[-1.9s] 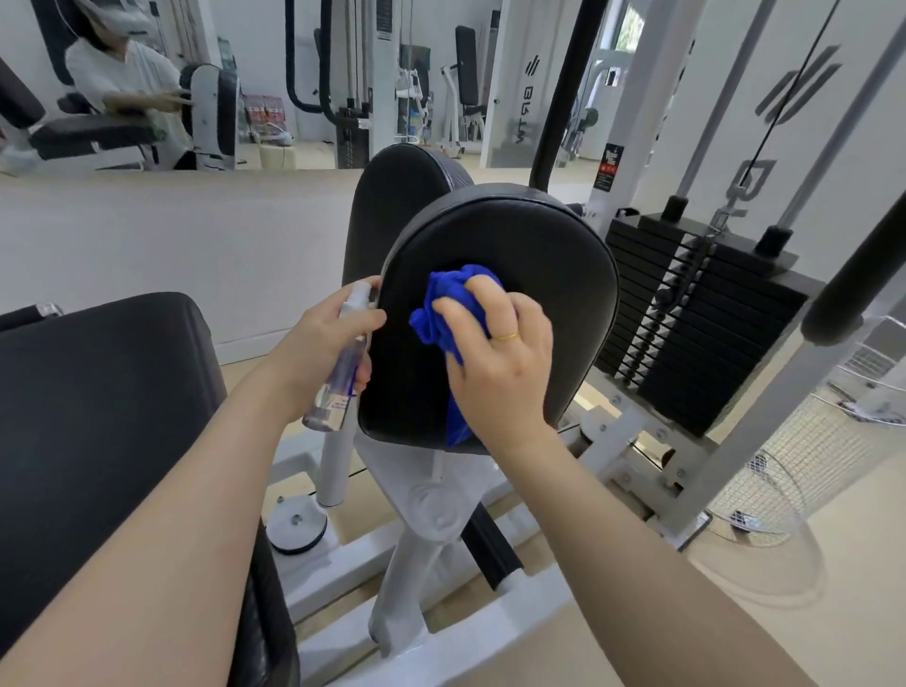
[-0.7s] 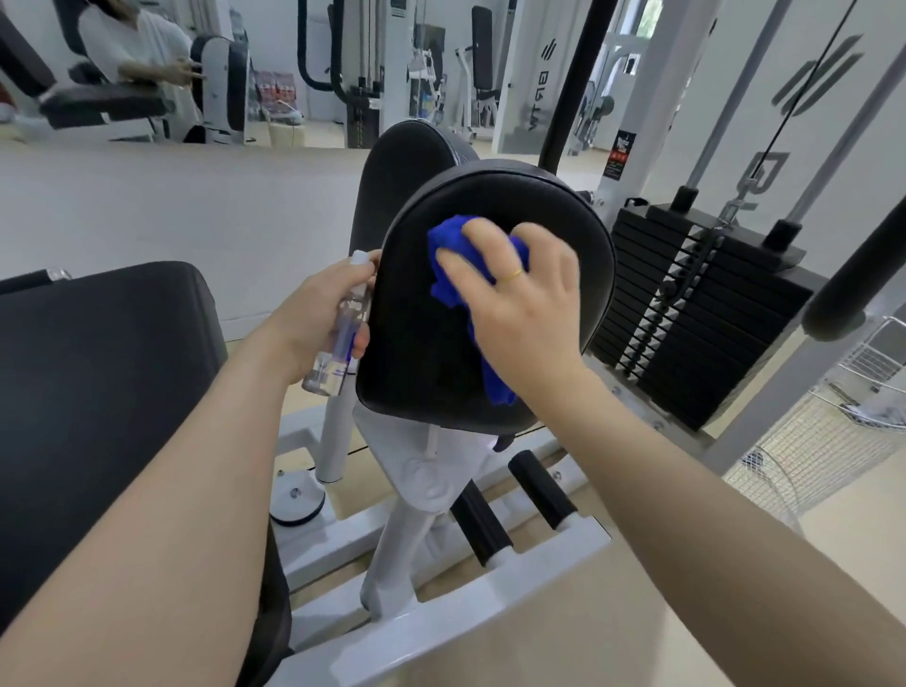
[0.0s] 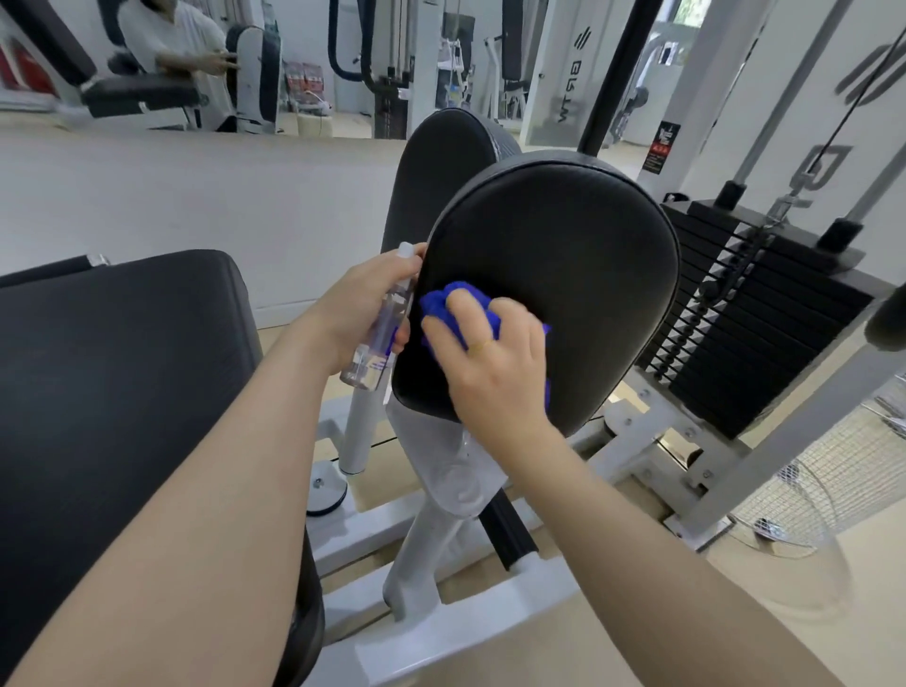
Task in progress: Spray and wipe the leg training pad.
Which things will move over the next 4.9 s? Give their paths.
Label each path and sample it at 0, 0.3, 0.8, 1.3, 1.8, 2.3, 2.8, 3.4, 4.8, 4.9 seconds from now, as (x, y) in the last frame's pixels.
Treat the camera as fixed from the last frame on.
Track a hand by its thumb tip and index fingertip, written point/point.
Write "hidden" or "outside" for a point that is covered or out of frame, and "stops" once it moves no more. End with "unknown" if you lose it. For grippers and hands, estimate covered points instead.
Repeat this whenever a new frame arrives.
blue cloth: (460, 312) (481, 329) (466, 369) (585, 366) (554, 398) (486, 398) (472, 401) (557, 427) (419, 325) (447, 334)
left hand: (425, 251)/(440, 276) (421, 255)/(431, 273) (421, 258)/(433, 262) (428, 285)/(422, 254) (412, 285)/(426, 262) (412, 282)/(423, 264) (440, 270)/(442, 269) (433, 274)/(430, 267) (387, 233)/(439, 280) (397, 231)/(443, 277)
right hand: (463, 313)/(443, 312) (475, 341)/(458, 352) (474, 378)/(440, 378) (593, 364)/(577, 345) (560, 398)/(546, 378) (494, 410)/(467, 404) (468, 429)/(449, 427) (567, 436)/(545, 419) (412, 320)/(393, 305) (462, 307)/(443, 290)

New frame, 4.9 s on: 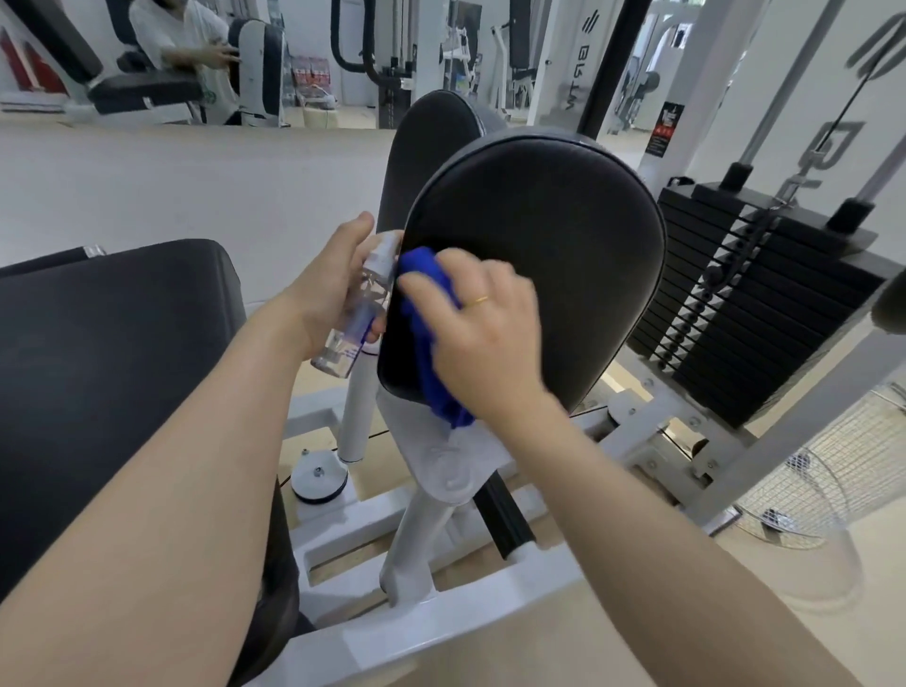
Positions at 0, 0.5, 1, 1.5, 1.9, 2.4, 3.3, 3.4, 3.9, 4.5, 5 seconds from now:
small clear spray bottle: (358, 312) (366, 326) (476, 253) (673, 116) (683, 152) (607, 196) (519, 248) (516, 250) (520, 265) (520, 249) (550, 185)
blue cloth: (428, 319) (471, 393) (629, 362) (863, 285) (883, 272) (673, 193) (606, 233) (619, 205) (612, 256) (697, 146) (658, 195)
black oval leg pad: (527, 269) (529, 273) (582, 310) (638, 280) (627, 269) (578, 300) (598, 366) (607, 355) (617, 391) (607, 340) (594, 300)
left hand: (376, 215)/(424, 261) (403, 241)/(403, 296) (498, 224)/(473, 290) (695, 106)/(648, 135) (683, 149)/(656, 156) (605, 127)/(534, 168) (495, 186)/(545, 235) (501, 197)/(541, 235) (578, 242)/(542, 256) (581, 234)/(548, 242) (564, 193)/(588, 148)
right hand: (442, 290)/(423, 274) (485, 406)/(458, 406) (621, 330)/(587, 294) (827, 281)/(776, 242) (842, 258)/(793, 222) (632, 130)/(595, 121) (548, 208)/(532, 218) (566, 189)/(561, 202) (564, 270)/(551, 268) (651, 165)/(634, 152) (680, 201)/(638, 168)

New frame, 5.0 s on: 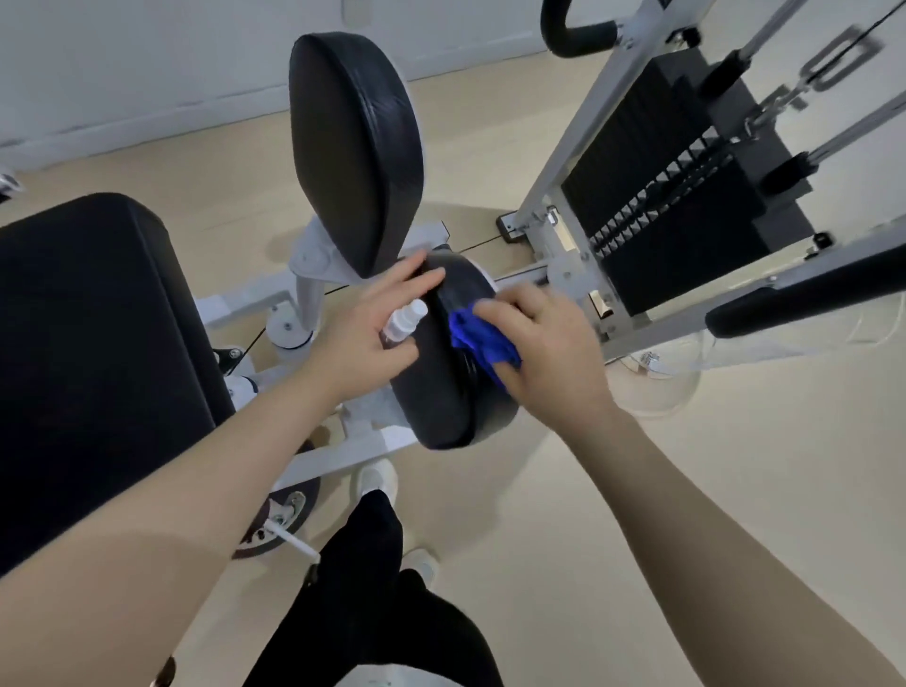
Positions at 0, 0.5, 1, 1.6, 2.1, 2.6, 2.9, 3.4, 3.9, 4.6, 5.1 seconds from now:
small clear spray bottle: (401, 324) (419, 347) (366, 284) (285, 180) (278, 207) (272, 229) (298, 209) (315, 217) (275, 236) (253, 220) (281, 224)
blue cloth: (481, 340) (476, 444) (540, 307) (382, 124) (316, 84) (364, 51) (391, 123) (349, 91) (319, 183) (278, 160) (321, 105)
black oval leg pad: (453, 354) (451, 330) (460, 363) stops
black oval leg pad: (355, 150) (355, 150) (355, 150) (355, 150) (344, 162) (362, 172) (373, 166) (379, 170) (395, 177) (398, 166) (416, 207)
left hand: (410, 333)/(445, 269) (424, 356)/(459, 290) (398, 277)/(405, 295) (298, 141)/(299, 194) (288, 167)/(289, 209) (288, 222)/(292, 201) (312, 208)/(301, 171) (326, 210)/(333, 200) (288, 228)/(291, 207) (260, 221)/(265, 192) (290, 220)/(289, 192)
right hand: (497, 345)/(477, 306) (523, 407)/(528, 401) (533, 278)/(535, 258) (355, 77)/(351, 64) (332, 81)/(316, 59) (304, 120)/(302, 113) (359, 214)/(350, 198) (325, 191)/(328, 198) (329, 230)/(320, 228) (306, 158)/(291, 152) (304, 90)/(310, 92)

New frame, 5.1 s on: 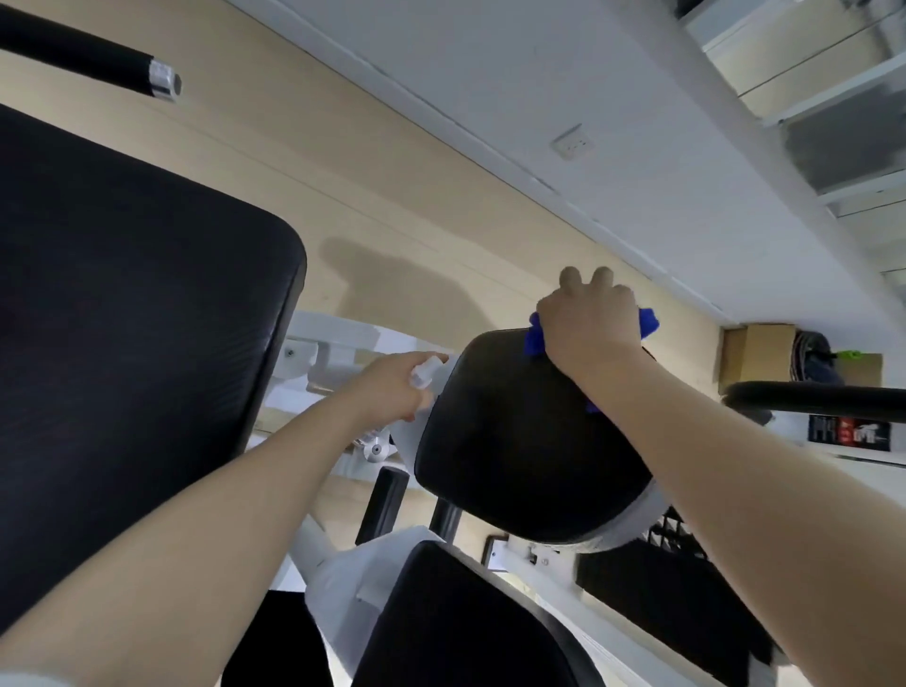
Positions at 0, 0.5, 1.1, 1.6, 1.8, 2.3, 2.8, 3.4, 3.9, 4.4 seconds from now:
small clear spray bottle: (422, 375) (408, 389) (378, 358) (399, 359) (388, 359) (434, 328) (464, 278) (436, 308) (421, 327) (424, 333)
blue cloth: (566, 334) (535, 359) (484, 371) (513, 388) (558, 364) (509, 408) (562, 397) (610, 332) (624, 351) (457, 384)
black oval leg pad: (538, 439) (550, 448) (572, 387) (557, 434) (545, 454) (562, 378) (557, 330) (532, 339) (532, 333) (517, 314)
left hand: (436, 388)/(454, 349) (425, 411)/(432, 391) (390, 370)/(404, 345) (408, 373)/(422, 363) (398, 373)/(411, 359) (459, 350)/(457, 280) (503, 331)/(511, 265) (478, 358)/(487, 299) (470, 370)/(470, 311) (477, 373)/(471, 310)
right hand: (567, 314)/(563, 308) (480, 362)/(484, 353) (440, 398)/(435, 378) (444, 413)/(446, 391) (484, 373)/(489, 359) (486, 465)/(473, 447) (576, 389)/(566, 360) (639, 328)/(628, 279) (666, 344)/(655, 297) (485, 378)/(473, 361)

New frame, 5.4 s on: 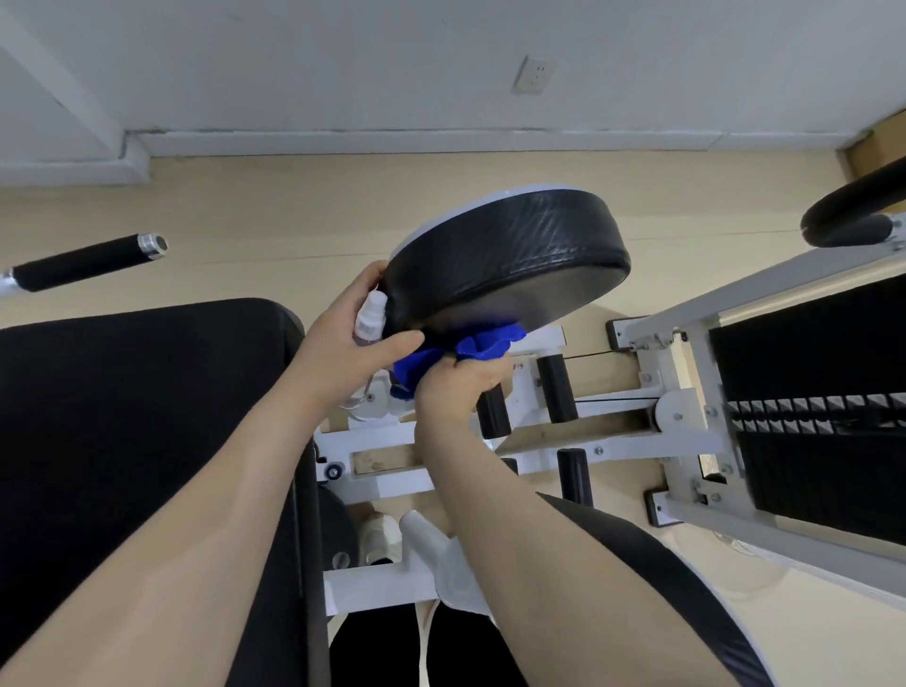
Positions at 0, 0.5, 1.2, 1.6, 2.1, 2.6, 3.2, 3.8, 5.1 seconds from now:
small clear spray bottle: (369, 322) (359, 331) (352, 345) (365, 345) (416, 314) (627, 324) (635, 335) (633, 347) (524, 329)
blue cloth: (456, 354) (426, 371) (554, 316) (623, 245) (667, 290) (684, 367) (601, 428) (642, 392) (604, 244)
black oval leg pad: (503, 266) (501, 266) (489, 277) (503, 280) (530, 291) (556, 310) (550, 312) (552, 310) (578, 360)
left hand: (425, 332)/(421, 268) (408, 330)/(402, 281) (406, 343)/(392, 287) (408, 272)/(401, 245) (463, 204)/(447, 258) (677, 328)/(646, 270) (670, 327)/(645, 269) (663, 338)/(644, 270) (592, 316)/(561, 315)
right hand: (447, 361)/(476, 344) (433, 364)/(427, 345) (573, 314)/(588, 274) (640, 276)/(607, 213) (675, 323)/(675, 267) (680, 380)/(708, 345) (612, 407)/(588, 390) (645, 387)/(651, 356) (635, 233)/(598, 235)

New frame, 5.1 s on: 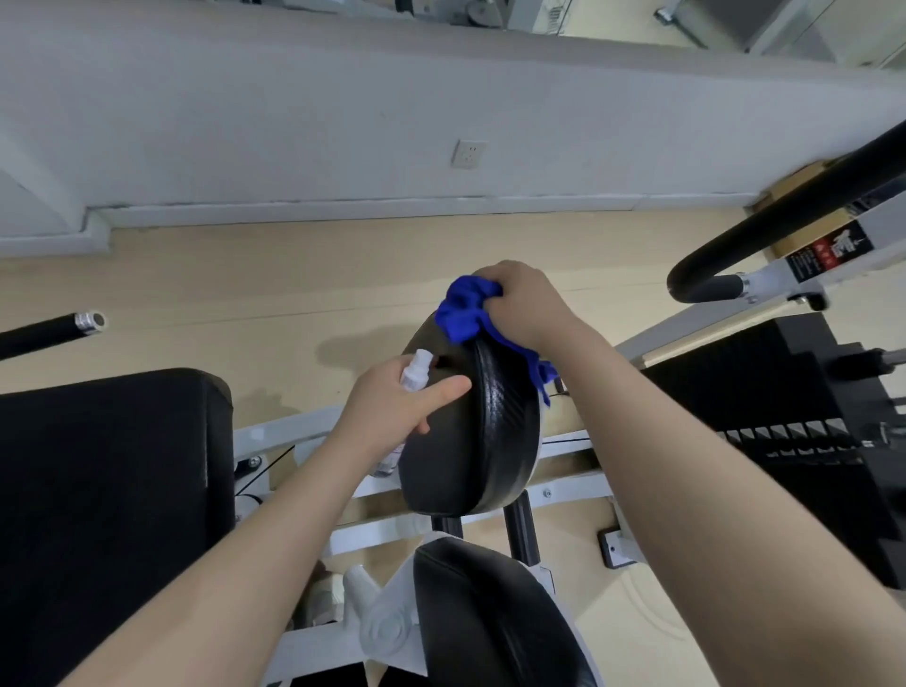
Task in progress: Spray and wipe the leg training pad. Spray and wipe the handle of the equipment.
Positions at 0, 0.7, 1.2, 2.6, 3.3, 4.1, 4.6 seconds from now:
small clear spray bottle: (408, 390) (420, 383) (410, 373) outside hidden hidden hidden
blue cloth: (474, 314) (530, 328) hidden outside hidden hidden hidden
black oval leg pad: (471, 411) (469, 429) (474, 426) (480, 441) stops
left hand: (460, 376)/(442, 375) (466, 389)/(457, 355) (438, 351)/(448, 362) outside unknown
right hand: (498, 305)/(469, 308) (524, 324)/(493, 324) (501, 376)/(489, 370) outside unknown

